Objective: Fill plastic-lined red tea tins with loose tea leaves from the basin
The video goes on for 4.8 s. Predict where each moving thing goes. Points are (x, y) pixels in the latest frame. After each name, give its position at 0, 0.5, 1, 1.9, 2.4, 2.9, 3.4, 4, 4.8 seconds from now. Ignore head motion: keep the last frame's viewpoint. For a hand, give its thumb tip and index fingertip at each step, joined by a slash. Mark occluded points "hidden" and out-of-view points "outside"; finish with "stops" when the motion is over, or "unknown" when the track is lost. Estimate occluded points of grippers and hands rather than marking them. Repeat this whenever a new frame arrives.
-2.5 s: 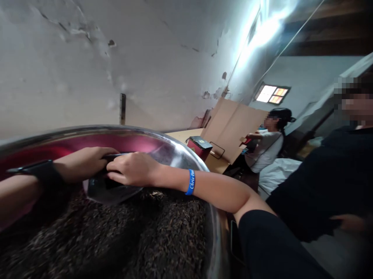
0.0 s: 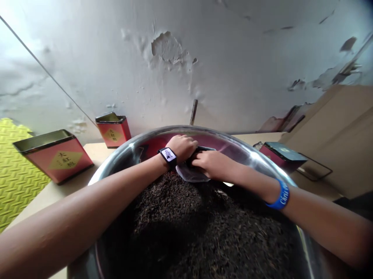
plastic-lined red tea tin: (195, 166) (199, 163) (198, 163) (194, 179) (195, 175) (198, 152) (195, 157) (194, 157) (192, 159)
left hand: (196, 148)/(193, 149) (198, 146)/(193, 148) (193, 146)/(195, 149) (177, 164)/(184, 160) (173, 157)/(179, 161) (183, 140)/(187, 141) (181, 142)/(188, 143) stops

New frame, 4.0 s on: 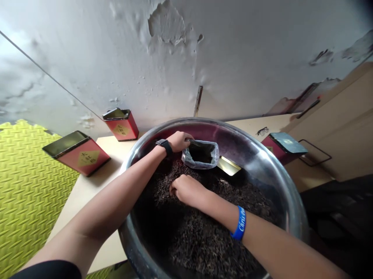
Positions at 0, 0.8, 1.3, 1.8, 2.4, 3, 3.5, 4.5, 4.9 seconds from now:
left hand: (188, 142)/(194, 140) (189, 142)/(194, 141) (197, 144)/(198, 143) (201, 149)/(202, 146) (198, 148)/(201, 149) (197, 147)/(199, 147) (196, 150)/(198, 149) (198, 150)/(199, 150) (198, 152)/(199, 151)
right hand: (176, 191)/(170, 195) (200, 147)/(198, 148) (204, 147)/(202, 147) (204, 146)/(201, 146) (203, 147)/(200, 148) (198, 149)/(194, 151) (183, 233)/(173, 211) (203, 152)/(201, 149) (201, 149)/(198, 149)

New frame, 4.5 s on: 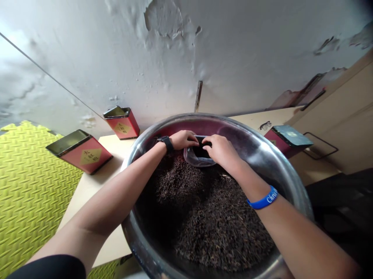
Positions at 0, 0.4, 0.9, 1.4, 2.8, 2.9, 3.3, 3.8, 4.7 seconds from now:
right hand: (204, 147)/(201, 143) (201, 143)/(198, 143) (202, 143)/(201, 145) (202, 143)/(199, 143) (204, 144)/(201, 146) (204, 143)/(201, 145) (202, 144)/(199, 144) (202, 145)/(200, 147) (208, 138)/(206, 143)

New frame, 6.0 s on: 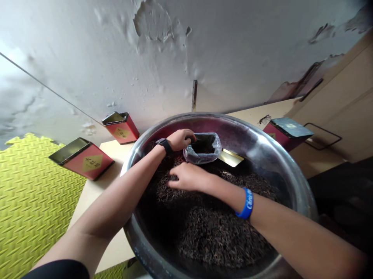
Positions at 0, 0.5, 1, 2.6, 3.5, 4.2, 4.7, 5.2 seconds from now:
right hand: (168, 184)/(172, 182) (186, 149)/(186, 151) (196, 229)/(185, 210) (187, 204)/(179, 196) (187, 215)/(182, 193) (195, 146)/(193, 143) (186, 197)/(185, 181) unknown

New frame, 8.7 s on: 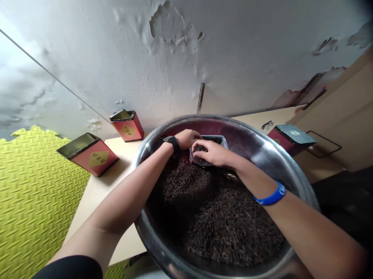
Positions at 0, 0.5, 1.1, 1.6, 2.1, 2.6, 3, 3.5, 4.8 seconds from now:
right hand: (194, 154)/(192, 151) (189, 161)/(189, 162) (184, 193)/(191, 183) (181, 186)/(184, 186) (203, 139)/(206, 143) (205, 137)/(206, 141) (205, 138)/(205, 141) (210, 133)/(207, 138) (198, 166)/(193, 171)

